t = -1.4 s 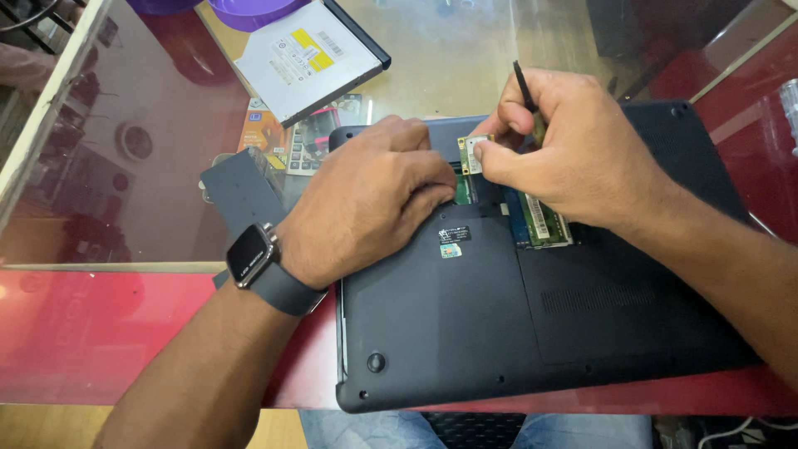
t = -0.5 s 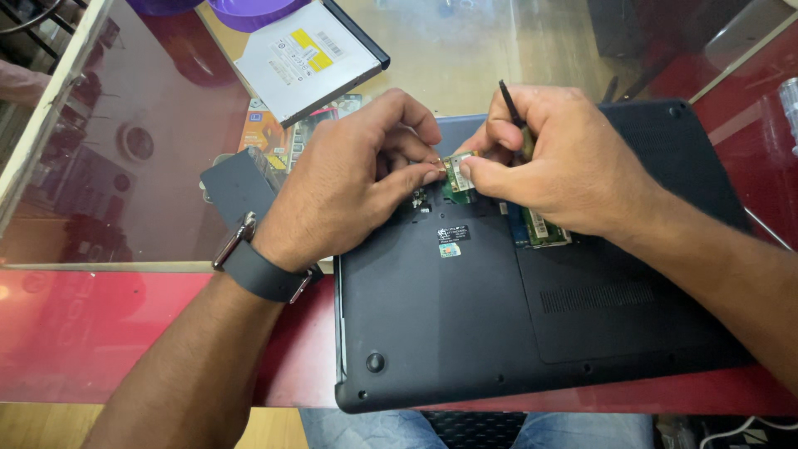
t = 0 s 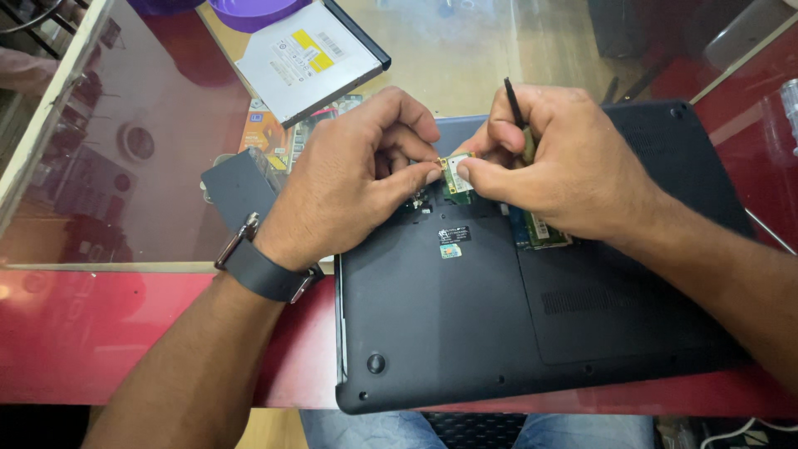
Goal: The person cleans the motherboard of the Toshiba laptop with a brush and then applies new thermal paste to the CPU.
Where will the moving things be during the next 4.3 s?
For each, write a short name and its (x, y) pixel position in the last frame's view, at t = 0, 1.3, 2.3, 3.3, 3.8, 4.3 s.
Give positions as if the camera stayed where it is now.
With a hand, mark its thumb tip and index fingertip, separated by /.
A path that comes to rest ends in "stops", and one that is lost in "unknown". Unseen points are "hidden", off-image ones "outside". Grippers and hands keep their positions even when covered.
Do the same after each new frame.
small screwdriver with olive handle: (520, 122) (523, 122) (531, 137) (526, 125) stops
left hand: (436, 170)/(431, 145) (442, 165)/(434, 144) (444, 169)/(435, 138) (424, 177)/(423, 158) (418, 170)/(421, 165) (416, 185)/(423, 170)
right hand: (465, 170)/(517, 160) (464, 169)/(520, 160) (464, 166)/(529, 170) (462, 158)/(520, 157) stops

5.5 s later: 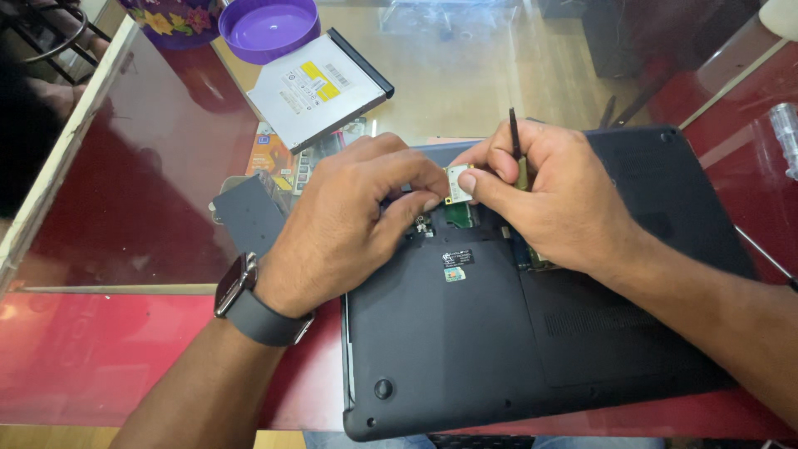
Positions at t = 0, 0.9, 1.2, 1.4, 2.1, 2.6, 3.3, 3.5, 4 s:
small screwdriver with olive handle: (517, 152) (519, 162) (520, 163) (521, 163) (523, 166) (524, 168) (535, 170) (535, 175) (521, 162)
left hand: (427, 193)/(438, 197) (429, 205)/(403, 165) (429, 204)/(404, 167) (431, 205)/(404, 169) (431, 200)/(421, 161) (431, 199)/(434, 195) (434, 202)/(432, 198) (430, 204)/(433, 201) (431, 210)/(433, 191)
right hand: (462, 177)/(515, 185) (463, 179)/(516, 191) (463, 182)/(517, 193) (462, 181)/(516, 192) (459, 189)/(518, 198) (461, 190)/(521, 202) (457, 190)/(528, 209) (454, 191)/(527, 209) (463, 177)/(513, 188)

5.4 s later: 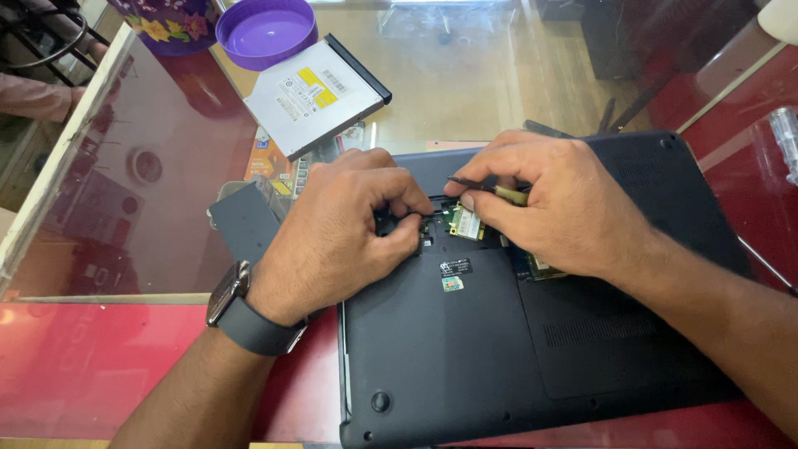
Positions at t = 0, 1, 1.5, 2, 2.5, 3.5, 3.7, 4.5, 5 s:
small screwdriver with olive handle: (494, 190) (485, 210) (481, 211) (482, 207) (516, 188) (495, 209) (493, 211) (507, 193) (507, 191)
left hand: (409, 218)/(430, 215) (406, 218)/(410, 228) (423, 226)/(413, 229) (419, 219)/(405, 230) (423, 217)/(401, 229) (411, 217)/(410, 226) (420, 216)/(409, 225) (422, 214)/(407, 219) (415, 216)/(422, 201)
right hand: (465, 196)/(450, 195) (465, 223)/(438, 212) (453, 239)/(437, 219) (456, 226)/(441, 203) (480, 217)/(473, 198) (469, 239)/(452, 207) (470, 238)/(449, 207) (488, 218)/(476, 203) (487, 216)/(482, 199)

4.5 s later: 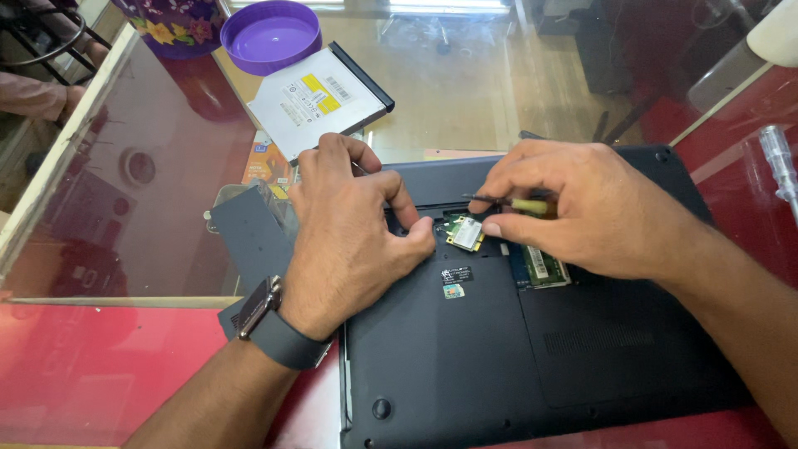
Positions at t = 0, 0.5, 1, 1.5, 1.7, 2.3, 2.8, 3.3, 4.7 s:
small wireless card with white label: (465, 233) (466, 229) (469, 227) (467, 224) (469, 222) (469, 224) (466, 228) (464, 223) (455, 221)
small screwdriver with olive handle: (509, 202) (508, 200) (506, 199) (521, 189) (535, 176) (511, 213) stops
left hand: (424, 221)/(409, 226) (418, 223)/(425, 209) (458, 239)/(475, 205) (462, 245)/(471, 215) (465, 242)/(469, 211) (468, 236)/(469, 204) (445, 208)/(469, 185) (457, 200)/(470, 183) (431, 233)/(430, 222)
right hand: (489, 226)/(477, 211) (488, 224)/(483, 208) (484, 216)/(489, 212) (486, 221)/(505, 202) (495, 197)/(512, 186) (471, 229)/(479, 205) (466, 231)/(473, 219) (470, 226)/(468, 203) (463, 227)/(448, 206)

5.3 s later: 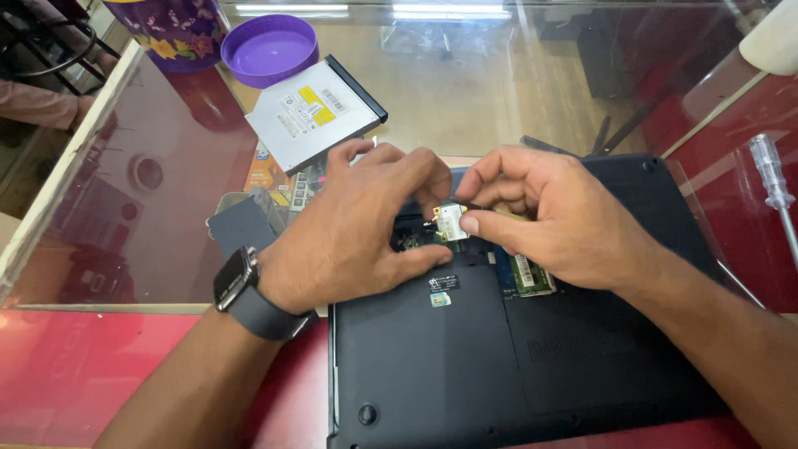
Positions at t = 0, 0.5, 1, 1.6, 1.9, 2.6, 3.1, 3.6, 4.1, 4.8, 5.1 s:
small wireless card with white label: (450, 222) (451, 230) (444, 233) stops
small screwdriver with olive handle: (504, 212) (499, 209) (491, 212) (492, 207) (493, 207) (490, 207) (491, 208) (489, 214) (485, 216) (476, 224) (476, 225)
left hand: (446, 260)/(441, 199) (436, 250)/(449, 213) (432, 248)/(453, 220) (440, 256)/(445, 221) (445, 257)/(448, 221) (448, 258)/(446, 222) (440, 244)/(450, 223) (439, 248)/(442, 229) (414, 227)/(441, 229) (405, 227)/(409, 230) (406, 230)/(415, 224)
right hand: (464, 223)/(457, 201) (471, 219)/(465, 212) (464, 219)/(457, 213) (465, 212)/(462, 212) (463, 212)/(462, 213) (462, 214)/(460, 213) (462, 213)/(460, 211) (461, 228)/(464, 222) (451, 240)/(452, 229) (451, 237)/(430, 229) (451, 238)/(434, 228)

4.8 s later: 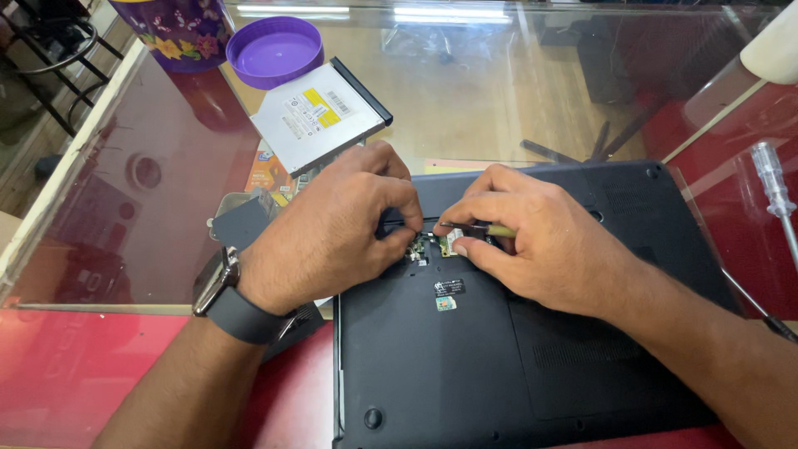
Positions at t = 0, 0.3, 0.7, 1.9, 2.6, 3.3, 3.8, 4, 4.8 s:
small screwdriver with olive handle: (481, 228) (481, 229) (477, 236) (474, 238) stops
left hand: (411, 231)/(415, 234) (411, 234)/(420, 228) (404, 240)/(418, 239) (398, 248)/(405, 247) (398, 249)/(407, 249) (398, 250)/(410, 236) (398, 250)/(405, 230) (400, 250)/(405, 234) (400, 251)/(407, 236)

